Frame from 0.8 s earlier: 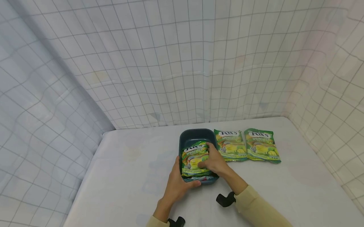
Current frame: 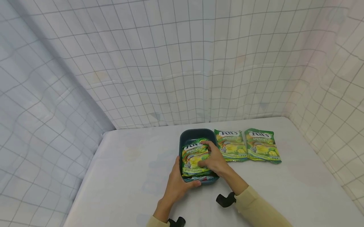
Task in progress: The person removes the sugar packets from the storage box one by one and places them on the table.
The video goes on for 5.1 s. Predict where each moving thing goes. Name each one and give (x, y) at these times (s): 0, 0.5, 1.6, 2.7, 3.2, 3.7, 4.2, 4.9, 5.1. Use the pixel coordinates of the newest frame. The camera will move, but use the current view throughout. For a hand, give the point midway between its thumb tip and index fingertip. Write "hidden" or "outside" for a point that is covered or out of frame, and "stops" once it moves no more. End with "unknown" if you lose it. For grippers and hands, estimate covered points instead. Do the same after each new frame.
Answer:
green and yellow Fox's candy packet: (196, 158) (197, 156) (205, 149) (222, 150) (230, 155) (237, 160) (241, 165) (238, 173) (237, 174)
right hand: (193, 152) (195, 150) (205, 144) (222, 145) unknown

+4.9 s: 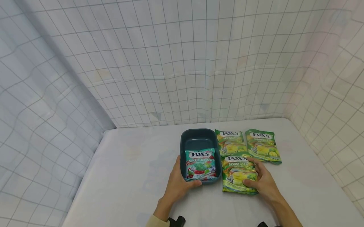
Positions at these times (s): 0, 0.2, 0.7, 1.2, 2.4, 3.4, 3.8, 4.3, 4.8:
right hand: (238, 168) (237, 169) (235, 170) (237, 170) (239, 158) (227, 148) (219, 146) (213, 143) (207, 144)

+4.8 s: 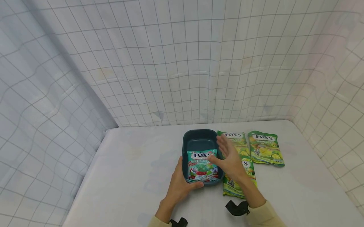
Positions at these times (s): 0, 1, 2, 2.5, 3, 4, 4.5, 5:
right hand: (210, 145) (204, 151) (201, 153) (200, 153) (199, 154) (201, 154) (200, 155) (197, 156)

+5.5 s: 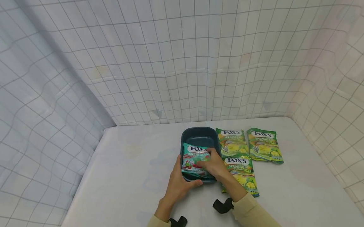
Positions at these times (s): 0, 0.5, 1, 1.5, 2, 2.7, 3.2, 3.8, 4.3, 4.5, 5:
teal Fox's mint candy packet: (197, 160) (197, 159) (197, 158) (198, 158) (201, 155) (209, 154) (220, 155) (234, 153) (244, 152) (249, 152) (260, 155)
right hand: (196, 155) (196, 155) (195, 154) (197, 152) (201, 150) (210, 148) (221, 148) (235, 148) (246, 147) (251, 147) (262, 150)

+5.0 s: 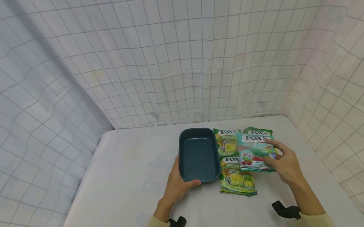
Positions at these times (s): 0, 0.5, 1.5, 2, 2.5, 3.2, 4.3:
teal Fox's mint candy packet: (257, 153) (267, 154) (269, 165) (268, 168) (269, 169) (268, 170) (268, 172)
right hand: (258, 148) (268, 149) (270, 161) (269, 165) (270, 165) (270, 166) (269, 168)

